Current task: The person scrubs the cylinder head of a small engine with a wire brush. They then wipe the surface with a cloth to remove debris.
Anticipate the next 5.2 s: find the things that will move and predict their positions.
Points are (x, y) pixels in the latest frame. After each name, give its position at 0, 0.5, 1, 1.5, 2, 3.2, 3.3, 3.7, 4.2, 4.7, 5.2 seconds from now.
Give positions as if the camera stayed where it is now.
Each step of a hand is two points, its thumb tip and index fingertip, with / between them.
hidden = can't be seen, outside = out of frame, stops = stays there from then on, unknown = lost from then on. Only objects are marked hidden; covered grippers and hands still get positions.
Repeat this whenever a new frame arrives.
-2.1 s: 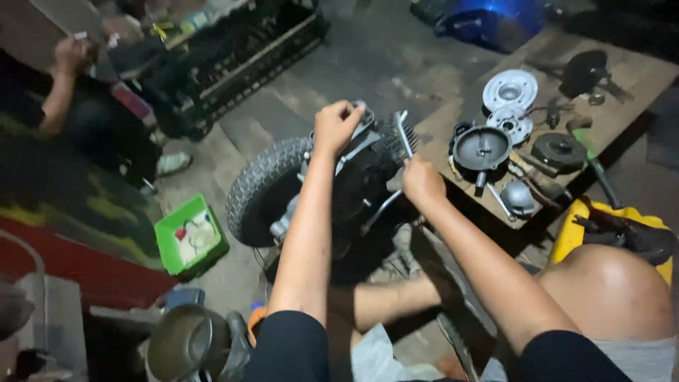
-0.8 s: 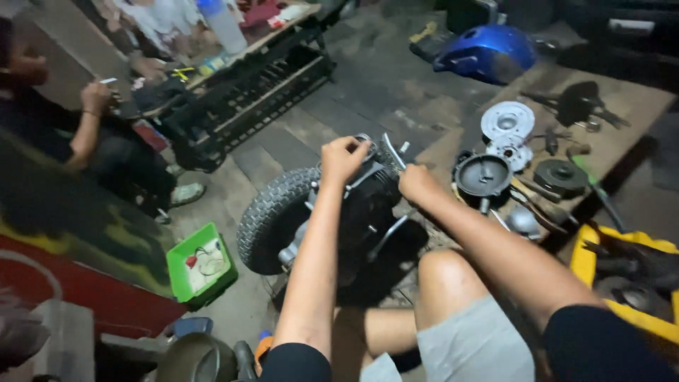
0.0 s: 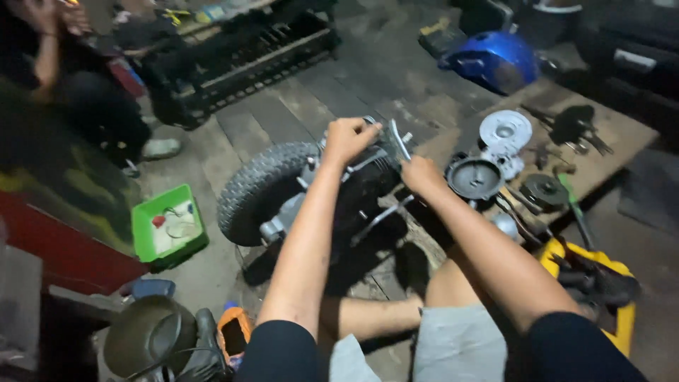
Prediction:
wire brush: (402, 147) (404, 151) (406, 151) (408, 150) (412, 155) (408, 149) (413, 154) (417, 159) (406, 146) (413, 158) (405, 148)
right hand: (403, 161)/(410, 168) (406, 169)/(415, 172) (409, 169)/(418, 173) (411, 168)/(418, 171) (415, 173)/(425, 176) (411, 167)/(419, 169) (416, 174)/(426, 177) (417, 178)/(431, 183) (404, 166)/(416, 168) (413, 178)/(422, 183) (405, 167)/(416, 172)

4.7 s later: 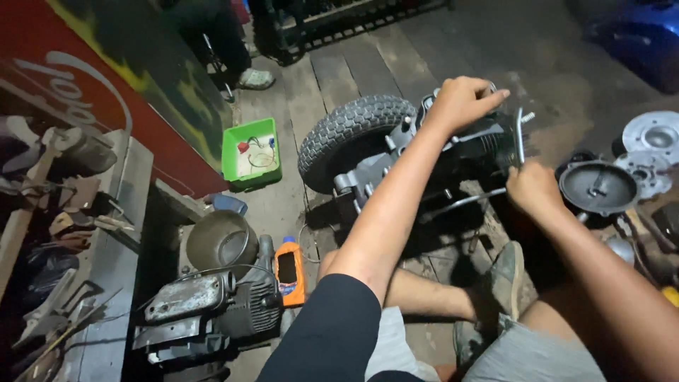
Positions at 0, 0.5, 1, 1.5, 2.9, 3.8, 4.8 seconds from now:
wire brush: (520, 145) (515, 131) (519, 142) (516, 128) (522, 140) (519, 139) (523, 149)
left hand: (507, 91)/(472, 107) (506, 95)/(475, 112) (506, 92)/(473, 109) (505, 94)/(477, 112) (506, 93)/(490, 112) (503, 93)/(480, 108) (504, 91)/(476, 106)
right hand: (512, 168)/(521, 177) (508, 153)/(518, 162) (511, 161)/(518, 177) (508, 147)/(518, 158) (518, 161)/(527, 172) (513, 159)/(520, 167) (516, 169)/(525, 182)

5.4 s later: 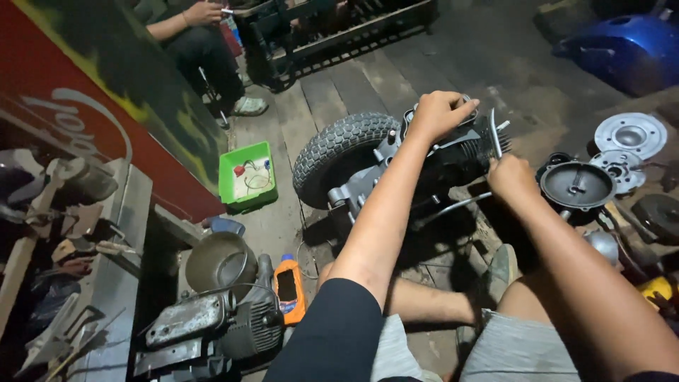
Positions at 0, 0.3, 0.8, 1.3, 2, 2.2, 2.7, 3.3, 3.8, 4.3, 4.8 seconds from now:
right hand: (493, 159)/(500, 169) (488, 154)/(496, 164) (490, 162)/(496, 168) (493, 161)/(501, 171) (493, 164)/(502, 172) (491, 160)/(500, 168) (496, 165)/(505, 174) (493, 162)/(500, 172) (495, 165)/(502, 175) (500, 164)/(506, 144) (500, 163)/(499, 140)

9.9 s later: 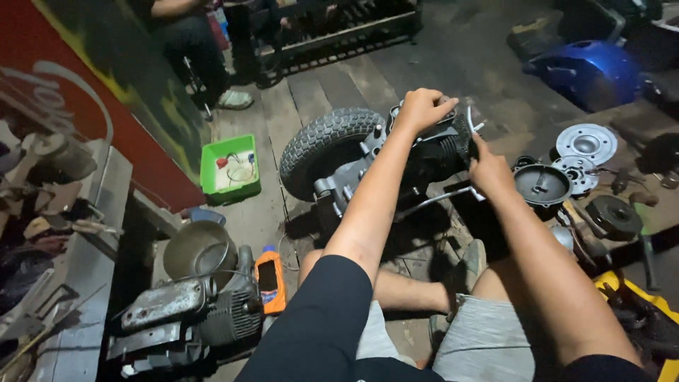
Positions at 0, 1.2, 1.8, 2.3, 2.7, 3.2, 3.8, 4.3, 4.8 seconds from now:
right hand: (472, 160)/(473, 136) (474, 160)/(474, 138) (471, 157)/(472, 136) (474, 164)/(475, 142) (474, 162)/(474, 140) (470, 159)/(473, 136) (471, 156)/(475, 134) (468, 157)/(473, 134) (475, 166)/(486, 146)

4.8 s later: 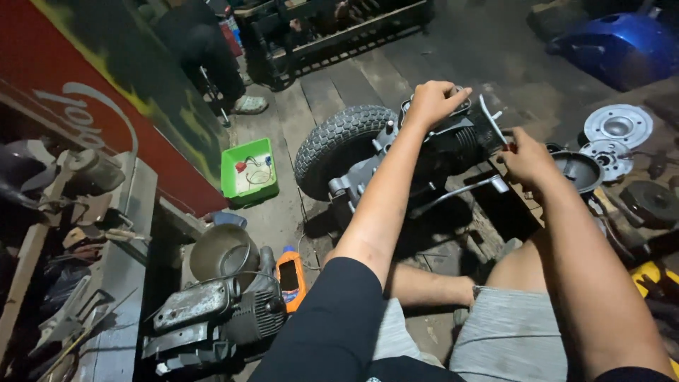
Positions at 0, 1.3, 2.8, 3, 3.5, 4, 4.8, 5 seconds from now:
wire brush: (496, 128) (490, 125) (482, 125) (480, 121) (483, 121) (484, 126) (485, 137) (477, 130)
left hand: (466, 92)/(452, 105) (464, 94)/(450, 106) (465, 94)/(440, 111) (466, 93)/(439, 110) (463, 94)/(441, 113) (462, 95)/(450, 112) (458, 94)/(437, 113) (458, 95)/(436, 110)
right hand: (495, 156)/(506, 133) (493, 153)/(495, 133) (488, 155)/(489, 130) (483, 150)/(485, 125) (486, 145)/(488, 122) (484, 155)/(489, 129) (486, 171)/(491, 142) (481, 164)/(483, 131)

